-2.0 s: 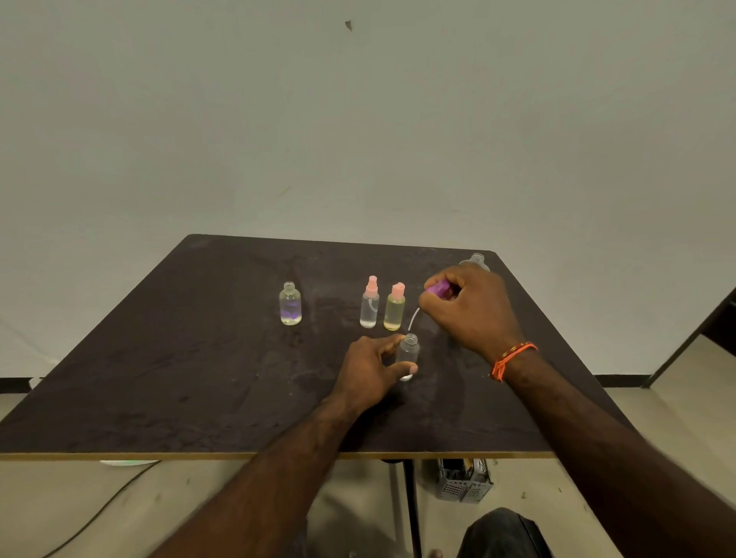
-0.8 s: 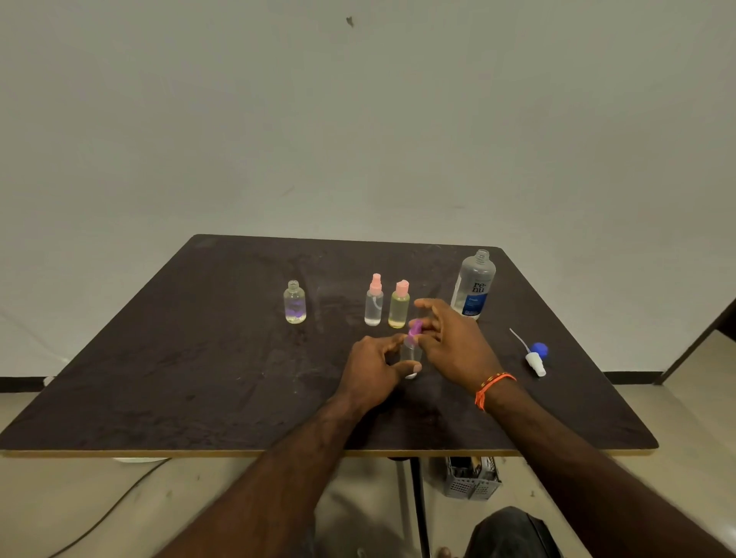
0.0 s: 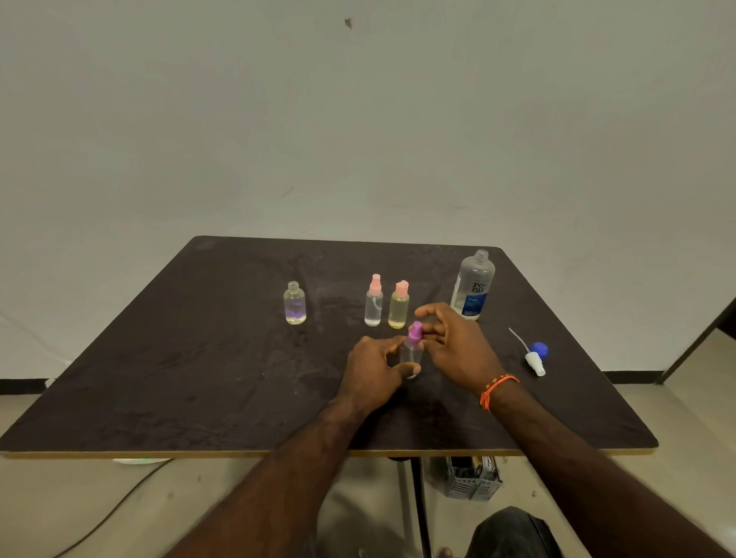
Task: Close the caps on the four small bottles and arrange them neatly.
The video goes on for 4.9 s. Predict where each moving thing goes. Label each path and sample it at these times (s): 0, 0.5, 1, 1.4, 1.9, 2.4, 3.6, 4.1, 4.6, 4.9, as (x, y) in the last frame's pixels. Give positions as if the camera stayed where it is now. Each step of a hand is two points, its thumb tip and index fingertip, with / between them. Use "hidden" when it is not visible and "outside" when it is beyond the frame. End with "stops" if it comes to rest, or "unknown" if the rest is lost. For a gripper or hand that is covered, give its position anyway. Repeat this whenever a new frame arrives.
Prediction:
small clear slim bottle: (411, 357) (410, 356) (355, 338) (346, 309) (347, 312) (343, 306) stops
purple spray cap: (415, 330) (414, 329) (354, 314) (347, 280) (352, 293) (344, 283) stops
small bottle with purple label: (294, 305) (294, 305) (294, 305) (294, 305) (294, 305) (294, 305) (295, 304) (373, 342) (433, 365) (435, 365)
left hand: (419, 368)/(418, 344) (418, 367)/(414, 349) (358, 347)/(354, 343) (342, 315)/(352, 314) (356, 294)/(346, 307) (349, 304)/(345, 313) (300, 309)/(296, 290) (381, 349)/(370, 330) (441, 372)/(434, 343) (440, 371)/(433, 340)
right hand: (422, 344)/(418, 315) (417, 343)/(425, 323) (372, 360)/(366, 333) (357, 343)/(340, 313) (355, 344)/(340, 311) (353, 342)/(350, 303) (308, 322)/(308, 290) (391, 344)/(381, 322) (458, 370)/(451, 347) (530, 353)/(541, 358)

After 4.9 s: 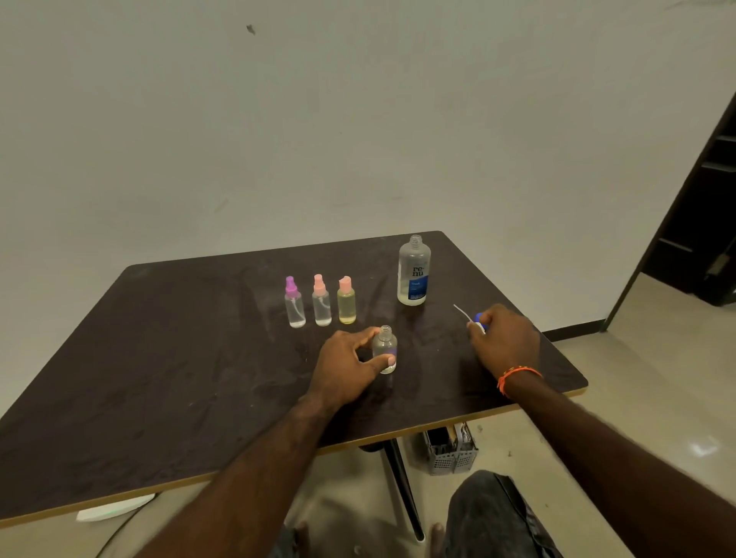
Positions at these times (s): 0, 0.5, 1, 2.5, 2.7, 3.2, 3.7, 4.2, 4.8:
small bottle with purple label: (385, 351) (385, 350) (385, 351) (384, 351) (382, 352) (384, 349) (384, 350) (381, 354) (280, 336)
white spray cap with tube: (475, 328) (465, 307) (409, 298) (386, 323) (386, 324) (386, 320) (386, 321) (385, 327) (276, 312)
left hand: (389, 356)/(379, 327) (389, 356)/(376, 323) (389, 356)/(379, 325) (390, 357)/(380, 341) (390, 358)/(380, 340) (393, 360)/(384, 345) (393, 360)/(385, 343) (387, 364)/(385, 351) (285, 341)/(280, 339)
right hand: (470, 323)/(481, 326) (453, 308)/(462, 301) (403, 307)/(400, 299) (373, 333)/(384, 303) (372, 335)/(379, 298) (373, 325)/(383, 298) (380, 331)/(385, 303) (374, 344)/(390, 325) (295, 344)/(284, 341)

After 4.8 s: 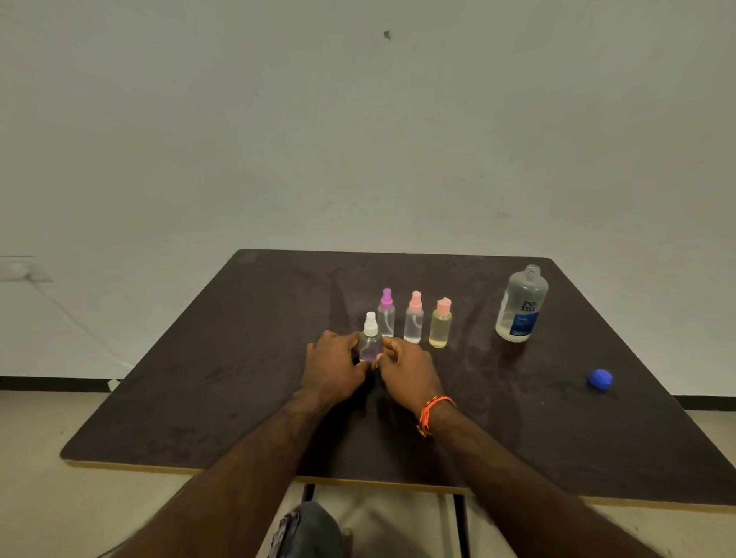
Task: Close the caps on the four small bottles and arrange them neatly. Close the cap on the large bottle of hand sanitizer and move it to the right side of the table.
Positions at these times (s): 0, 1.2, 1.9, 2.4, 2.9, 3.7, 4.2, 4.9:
small bottle with purple label: (369, 349) (360, 322) stops
white spray cap with tube: (370, 323) (359, 297) stops
large sanitizer bottle with blue label: (521, 305) (521, 305) (525, 303) (527, 325) (521, 369) stops
blue bottle cap: (600, 379) (600, 379) (600, 379) (600, 379) (600, 379) (581, 356) (536, 328) (534, 321)
left hand: (374, 355)/(368, 350) (431, 362)/(427, 332) (529, 325)/(507, 294) (534, 341)/(513, 308) (538, 388)/(509, 343) (532, 390)/(514, 348) (533, 391)/(514, 350) (541, 387)/(516, 343)
right hand: (384, 361)/(373, 355) (486, 375)/(485, 356) (540, 323)/(546, 295) (545, 346)/(539, 316) (540, 391)/(537, 355) (581, 354)/(576, 337) (546, 329)/(531, 312) (516, 331)/(557, 337)

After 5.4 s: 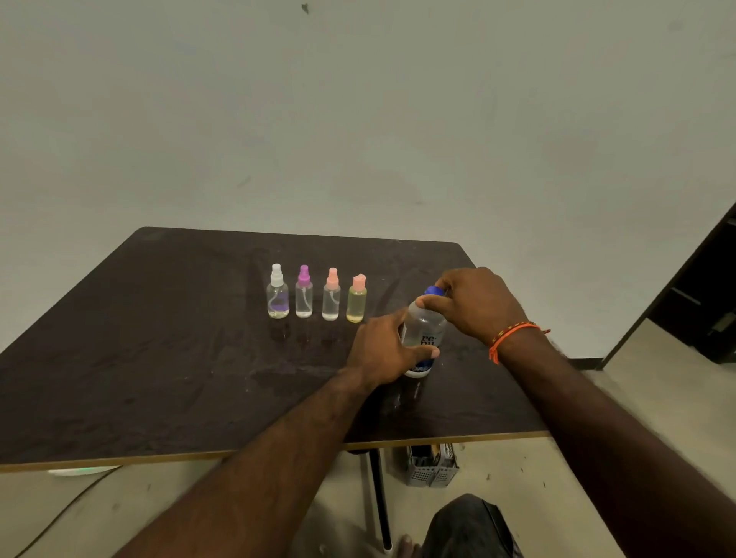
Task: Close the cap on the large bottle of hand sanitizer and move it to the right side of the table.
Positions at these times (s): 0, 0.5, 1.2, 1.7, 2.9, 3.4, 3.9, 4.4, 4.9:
large sanitizer bottle with blue label: (422, 336) (423, 336) (423, 337) (423, 337) (422, 339) (452, 329) (461, 327) stops
blue bottle cap: (434, 292) (435, 291) (435, 292) (434, 292) (435, 295) (462, 290) (476, 288) stops
left hand: (440, 349)/(422, 316) (440, 349)/(421, 315) (438, 349)/(421, 317) (438, 350)/(421, 316) (438, 352)/(420, 324) (459, 346)/(448, 313) (448, 350)/(421, 287) (311, 315)/(294, 311) (302, 305)/(287, 284)
right hand: (421, 298)/(441, 299) (425, 297)/(428, 281) (411, 301)/(441, 293) (415, 301)/(439, 293) (405, 313)/(430, 278) (446, 337)/(456, 311) (450, 322)/(490, 287) (350, 337)/(367, 286) (335, 316)/(354, 286)

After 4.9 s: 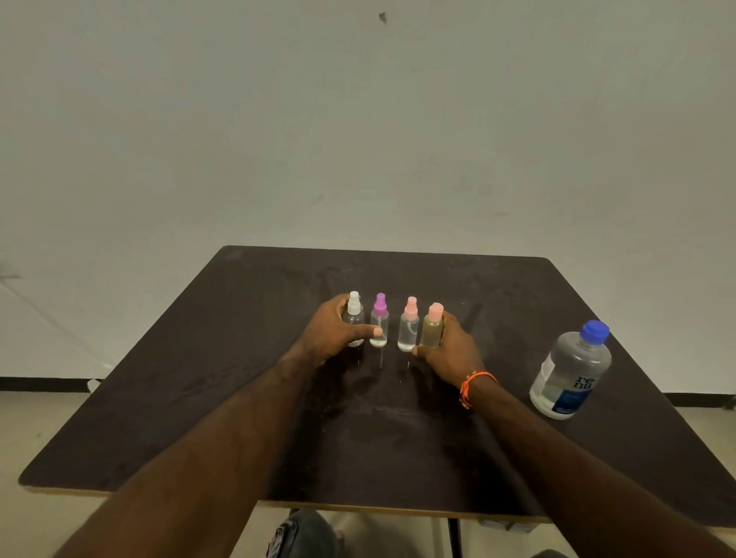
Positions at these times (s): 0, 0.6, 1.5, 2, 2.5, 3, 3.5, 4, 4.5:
small clear slim bottle: (379, 328) (374, 329) (322, 267) stops
purple spray cap: (381, 303) (374, 304) (321, 245) stops
small bottle with purple label: (354, 326) (354, 333) (306, 268) stops
white spray cap with tube: (354, 303) (352, 308) (304, 247) stops
small clear bottle with pink spray cap: (408, 327) (391, 327) (335, 260) stops
small yellowish bottle with pink cap: (432, 329) (409, 333) (350, 263) stops
large sanitizer bottle with blue label: (570, 375) (570, 375) (570, 375) (570, 375) (570, 375) (570, 375) (570, 375) (571, 377) (551, 347)
blue bottle cap: (595, 333) (595, 333) (595, 333) (595, 333) (595, 333) (595, 333) (595, 333) (594, 332) (574, 299)
left hand: (377, 336)/(361, 311) (373, 336)/(371, 317) (323, 273)/(324, 258) (323, 276)/(304, 247) (329, 324)/(306, 286) (402, 395)/(384, 330) (517, 425)/(493, 335) (578, 406)/(560, 340) (560, 360)/(555, 313)
right hand: (413, 349)/(434, 315) (389, 343)/(394, 326) (335, 273)/(340, 266) (331, 276)/(347, 247) (364, 323)/(382, 287) (419, 397)/(425, 345) (534, 417)/(549, 415) (578, 413)/(598, 370) (544, 373)/(569, 340)

